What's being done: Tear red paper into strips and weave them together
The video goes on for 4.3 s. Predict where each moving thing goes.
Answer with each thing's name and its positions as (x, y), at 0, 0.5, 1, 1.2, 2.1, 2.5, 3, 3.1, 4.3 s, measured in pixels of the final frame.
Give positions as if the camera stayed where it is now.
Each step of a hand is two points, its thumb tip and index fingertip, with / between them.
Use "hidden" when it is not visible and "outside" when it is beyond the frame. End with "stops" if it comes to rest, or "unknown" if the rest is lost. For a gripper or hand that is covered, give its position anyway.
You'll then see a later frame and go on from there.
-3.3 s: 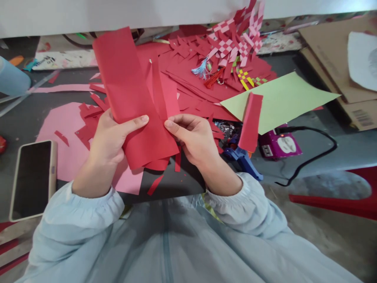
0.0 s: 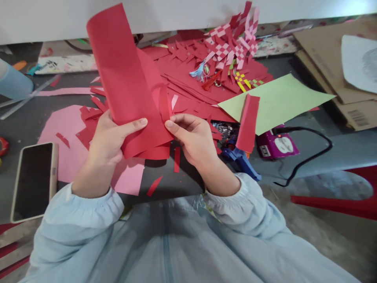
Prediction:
large red paper sheet: (128, 88) (126, 87) (123, 87) (122, 87) (132, 82) (131, 81) (130, 82) (130, 81) (125, 78)
left hand: (151, 120)/(139, 109) (149, 120)/(137, 109) (148, 116)/(135, 107) (148, 116)/(134, 106) (151, 121)/(140, 106) (151, 120)/(138, 106) (150, 120)/(137, 106) (150, 120)/(137, 106) (145, 116)/(133, 104)

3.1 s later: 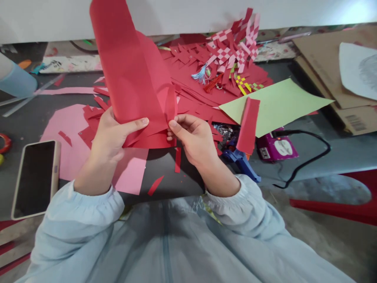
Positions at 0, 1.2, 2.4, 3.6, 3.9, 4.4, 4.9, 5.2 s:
large red paper sheet: (134, 82) (129, 78) (113, 34) (132, 197) (137, 189) (134, 178) stops
long red paper strip: (171, 102) (173, 99) (166, 102) (230, 213) (251, 217) (194, 175) (177, 170) (166, 189)
right hand: (167, 121)/(171, 126) (171, 120)/(175, 121) (169, 111)/(163, 112) (206, 218)/(201, 226) (217, 218)/(210, 228) (188, 174)/(176, 171) (197, 183)/(188, 183) (176, 203)/(170, 204)

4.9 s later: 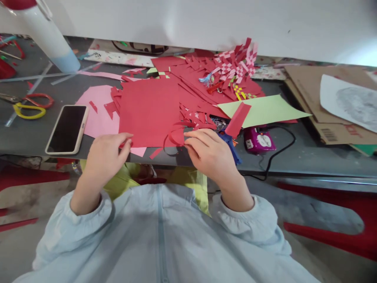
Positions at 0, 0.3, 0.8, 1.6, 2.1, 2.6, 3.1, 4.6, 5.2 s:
long red paper strip: (176, 135) (165, 139) (146, 139) (142, 134) (148, 147) (152, 136) (151, 136) (158, 146) (163, 139)
left hand: (133, 142)/(135, 140) (160, 138)/(163, 147) (148, 129)/(146, 135) (138, 117)/(130, 124) (149, 123)/(140, 128) (152, 132)/(151, 140) (151, 131)/(150, 141) (162, 154)/(155, 160) (162, 158)/(160, 163)
right hand: (189, 145)/(182, 147) (171, 150)/(166, 154) (161, 165)/(161, 169) (171, 159)/(166, 155) (157, 155)/(149, 156) (150, 142)/(159, 153) (151, 143)/(163, 154) (155, 129)/(161, 137) (161, 121)/(167, 128)

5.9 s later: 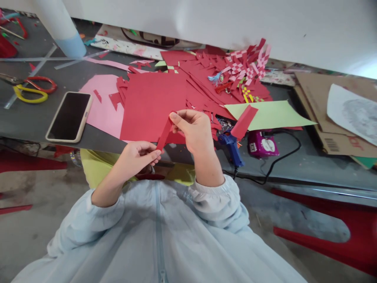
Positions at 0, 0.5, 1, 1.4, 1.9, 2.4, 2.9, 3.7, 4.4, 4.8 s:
large red paper sheet: (154, 105) (154, 105) (154, 105) (154, 105) (154, 105) (154, 105) (158, 106) (155, 111) (153, 115) (152, 114)
long red paper strip: (165, 134) (164, 135) (162, 132) (133, 118) (118, 88) (122, 88) stops
left hand: (163, 153)/(160, 158) (161, 155)/(158, 161) (160, 153)/(153, 161) (135, 114)/(131, 124) (119, 90)/(112, 98) (147, 143)/(144, 129) (148, 143)/(146, 133) (143, 152)/(145, 149) (146, 169)/(143, 149) (150, 167)/(143, 146)
right hand: (168, 113)/(172, 120) (165, 117)/(169, 121) (165, 112)/(169, 119) (167, 99)/(165, 106) (170, 107)/(166, 108) (175, 102)/(169, 105) (193, 132)/(188, 134) (154, 148)/(153, 150) (154, 147)/(154, 152) (149, 151)/(151, 153)

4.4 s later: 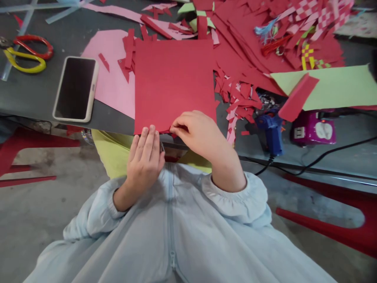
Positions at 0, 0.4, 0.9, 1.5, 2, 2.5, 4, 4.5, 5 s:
large red paper sheet: (175, 85) (174, 83) (174, 80) (174, 75) (171, 73) (170, 74) (169, 72) stops
left hand: (162, 153)/(160, 130) (166, 150)/(160, 126) (162, 152)/(156, 129) (164, 148)/(156, 125) (160, 151)/(155, 127) (156, 149)/(155, 128) (153, 146)/(152, 126) (150, 146)/(156, 129) (158, 146)/(158, 126)
right hand: (172, 127)/(171, 133) (165, 132)/(168, 134) (162, 123)/(167, 130) (160, 120)/(165, 127) (161, 121)/(166, 128) (160, 121)/(166, 128) (160, 122)/(166, 131) (159, 123)/(164, 131) (173, 123)/(174, 129)

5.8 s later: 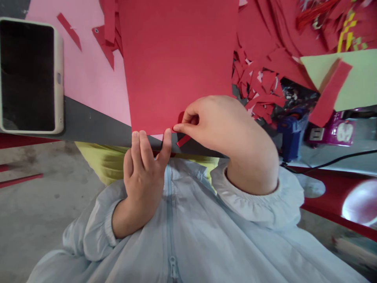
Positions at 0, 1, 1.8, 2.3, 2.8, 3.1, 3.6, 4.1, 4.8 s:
left hand: (157, 153)/(170, 131) (172, 161)/(176, 141) (164, 154)/(172, 132) (165, 151)/(183, 132) (178, 164)/(189, 144) (174, 165)/(182, 145) (172, 156)/(180, 134) (173, 153)/(187, 134) (173, 151)/(194, 133)
right hand: (175, 126)/(184, 133) (177, 126)/(184, 131) (194, 122)/(197, 130) (192, 122)/(195, 128) (192, 121)/(195, 128) (187, 124)/(190, 131) (198, 127)/(201, 135) (204, 124)/(204, 132) (202, 124)/(204, 130)

